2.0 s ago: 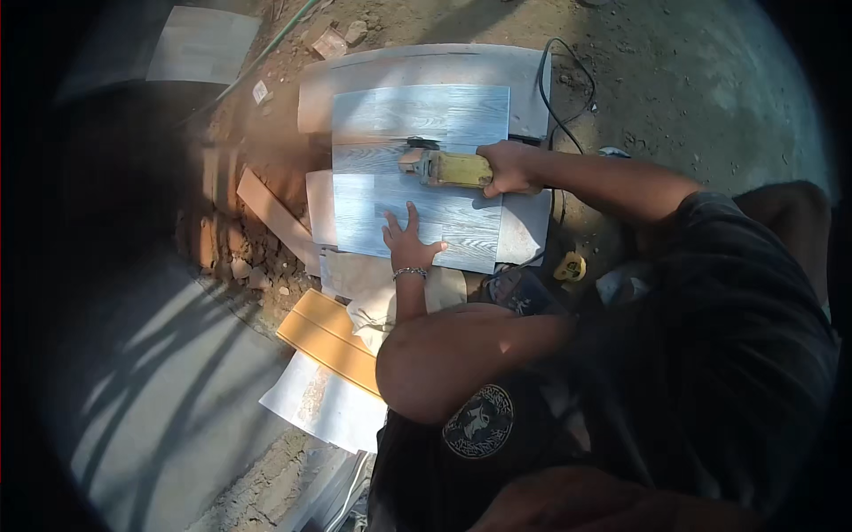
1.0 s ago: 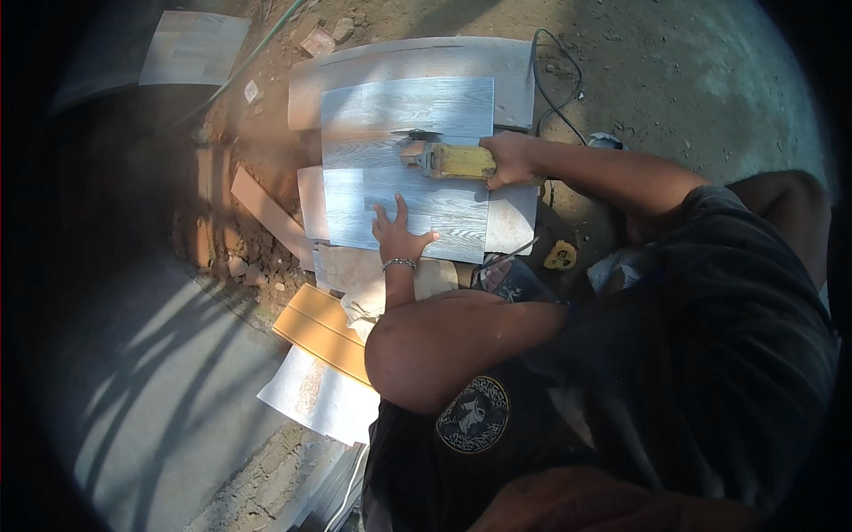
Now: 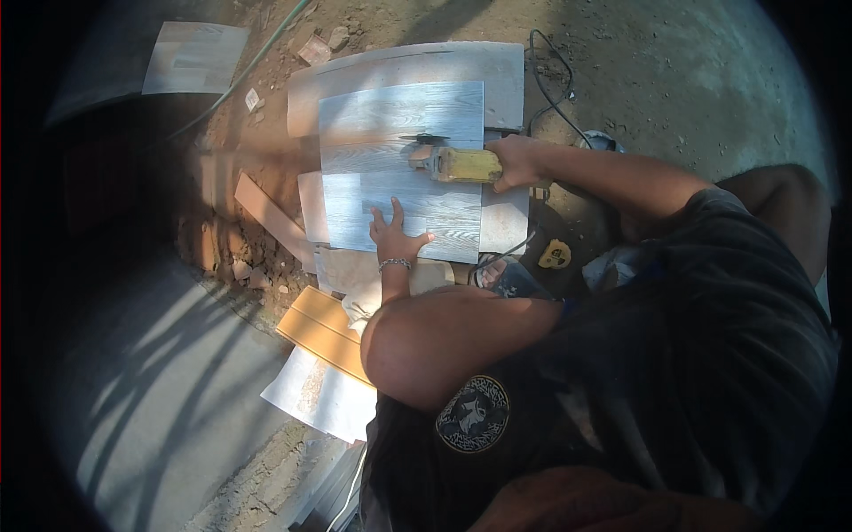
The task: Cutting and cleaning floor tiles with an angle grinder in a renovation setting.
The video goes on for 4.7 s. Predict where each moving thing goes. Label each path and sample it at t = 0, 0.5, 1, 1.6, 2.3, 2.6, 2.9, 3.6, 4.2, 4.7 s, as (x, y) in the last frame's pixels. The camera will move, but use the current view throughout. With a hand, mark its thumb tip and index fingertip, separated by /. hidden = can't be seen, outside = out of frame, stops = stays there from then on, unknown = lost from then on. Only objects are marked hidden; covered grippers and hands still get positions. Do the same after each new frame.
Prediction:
yellow angle grinder: (463, 164) (472, 165) (479, 164) (489, 166) (533, 162) (470, 108) (464, 67) (483, 73) (486, 84) (482, 87)
right hand: (497, 189)/(490, 161) (505, 193)/(500, 160) (512, 194)/(508, 162) (524, 192)/(518, 162) (570, 194)/(565, 163) (508, 145)/(502, 118) (486, 104)/(493, 94) (508, 107)/(507, 100) (506, 115)/(512, 114) (500, 117)/(509, 114)

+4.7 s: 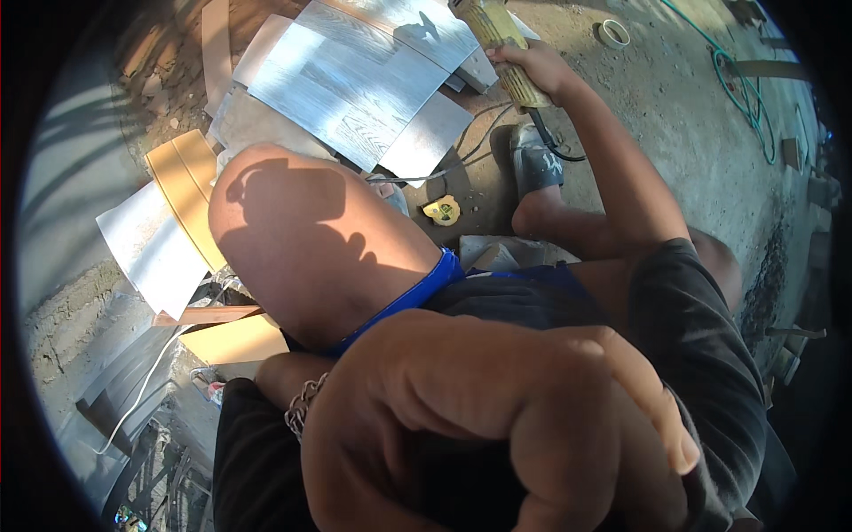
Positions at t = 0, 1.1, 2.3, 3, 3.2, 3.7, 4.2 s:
yellow angle grinder: (497, 29) (460, 17) (314, 15) (314, 20) (314, 20) (315, 20) (320, 24)
left hand: (470, 488)/(475, 412) (628, 363)/(661, 342) (311, 14)/(322, 13) (308, 24)/(320, 24) (308, 24)/(320, 24) (308, 22)/(319, 24) (316, 25)/(324, 30)
right hand: (492, 55)/(496, 64) (448, 38)/(444, 46) (323, 39)/(344, 23) (319, 46)/(346, 34) (320, 45)/(346, 34) (318, 45)/(344, 37) (322, 48)/(352, 43)

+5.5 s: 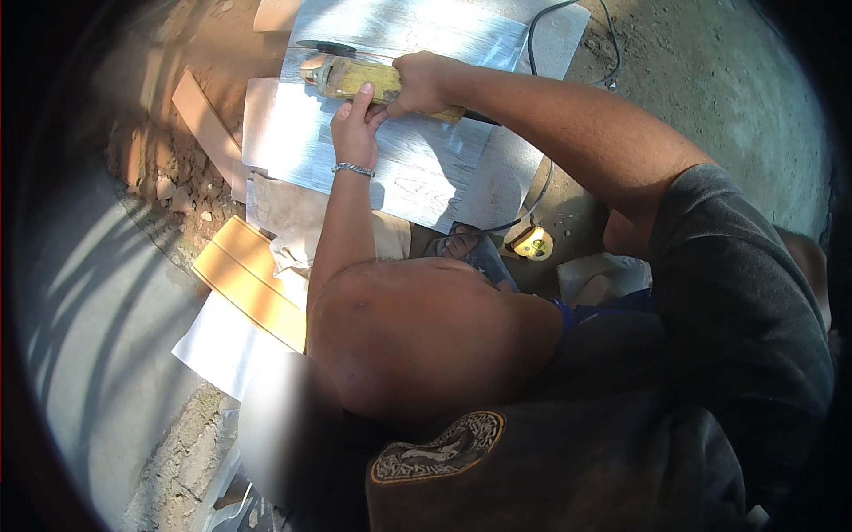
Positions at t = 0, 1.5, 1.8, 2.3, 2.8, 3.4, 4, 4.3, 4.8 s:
yellow angle grinder: (362, 80) (418, 91) (438, 96) (453, 101) (462, 105) (470, 106) (512, 122) (534, 132) (505, 119)
left hand: (367, 85)/(375, 88) (411, 194)/(379, 127) (415, 194)/(378, 123) (411, 191)/(377, 123) stops
right hand: (394, 114)/(409, 81) (447, 125)/(453, 95) (468, 133)/(473, 98) (486, 140)/(486, 104) (497, 144)/(495, 109) (502, 144)/(500, 111) (541, 161)/(540, 126) (564, 175)/(561, 139) (535, 160)/(534, 125)

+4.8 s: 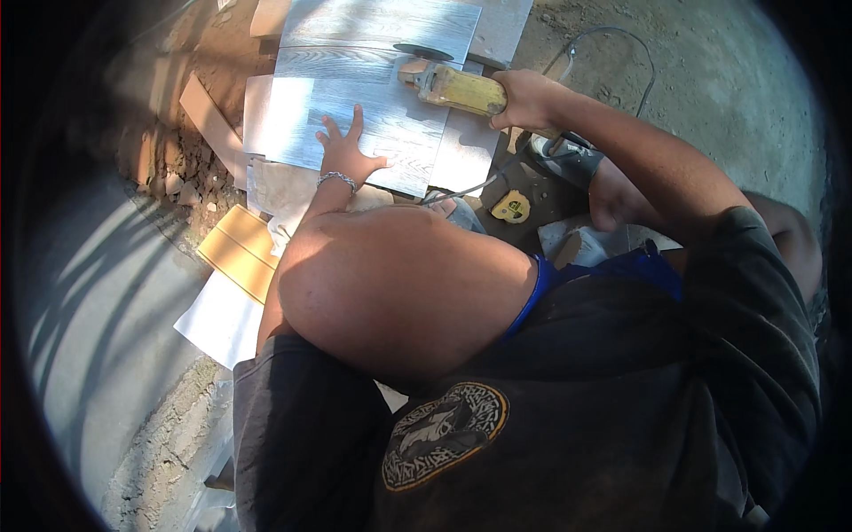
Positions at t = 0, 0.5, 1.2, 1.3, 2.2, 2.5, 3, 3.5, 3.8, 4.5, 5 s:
yellow angle grinder: (466, 89) (469, 89) (508, 101) (508, 101) (463, 89) (467, 90) (475, 92) (486, 94) (467, 89) (601, 13) hidden
right hand: (496, 122)/(496, 93) (499, 122)/(498, 94) (538, 138)/(535, 108) (537, 138)/(535, 108) (491, 121)/(495, 92) (496, 123)/(499, 94) (503, 122)/(503, 94) (515, 128)/(509, 96) (496, 122)/(498, 92) (570, 6)/outside (713, 116)/(701, 83)

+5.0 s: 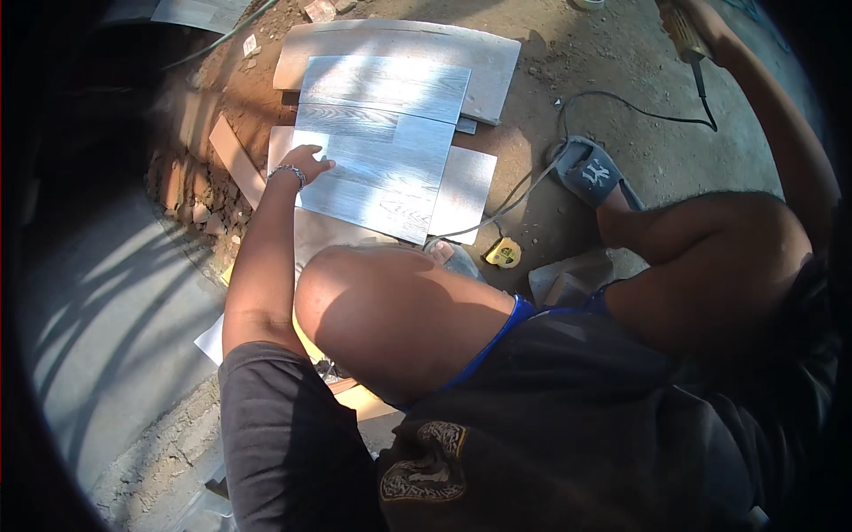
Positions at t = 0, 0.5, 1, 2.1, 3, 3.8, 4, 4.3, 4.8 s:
yellow angle grinder: (679, 27) (644, 10) (649, 12) (622, 42) (403, 35) (316, 118) stops
narrow grey wood-grain tile strip: (386, 85) (391, 83) (392, 80) (378, 40) (335, 69) stops
left hand: (336, 163)/(320, 148) (386, 93)/(403, 51) (390, 93)/(399, 57) (358, 53)/(361, 22) (400, 220)/(364, 178) (312, 121)/(320, 118) stops
right hand: (658, 154)/(649, 123) (668, 214)/(650, 192) (651, 62)/(642, 45) (627, 60)/(638, 64) (426, 72)/(441, 51) (335, 141)/(349, 114) (332, 145)/(347, 119) stops

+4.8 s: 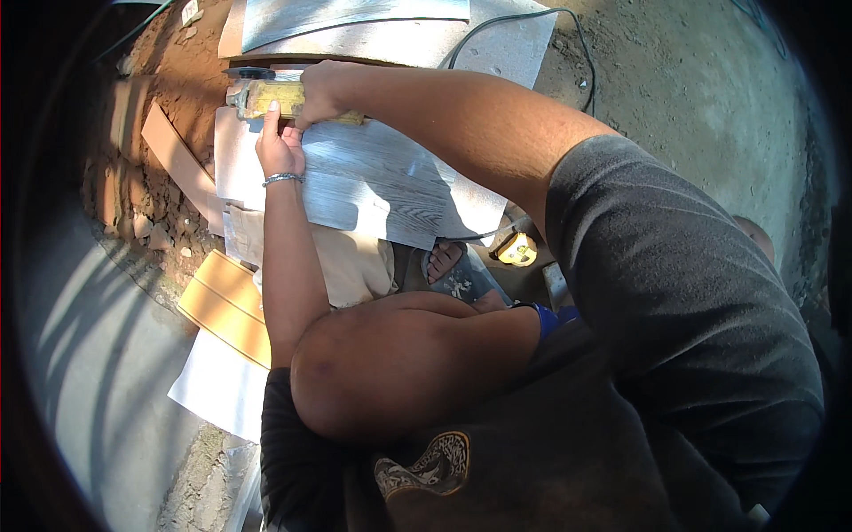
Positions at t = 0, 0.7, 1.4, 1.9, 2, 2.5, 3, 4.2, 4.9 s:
yellow angle grinder: (277, 98) (290, 99) (305, 102) (316, 101) (320, 99) (335, 100) (347, 101) (386, 109) (386, 109)
left hand: (271, 104)/(279, 99) (371, 205)/(331, 138) unknown
right hand: (303, 131)/(322, 97) (318, 129)/(335, 104) (333, 125)/(350, 104) (345, 123)/(364, 101) (350, 127)/(366, 95) (366, 132)/(383, 99) (384, 135)/(393, 100) (420, 145)/(427, 109) (421, 146)/(430, 113)

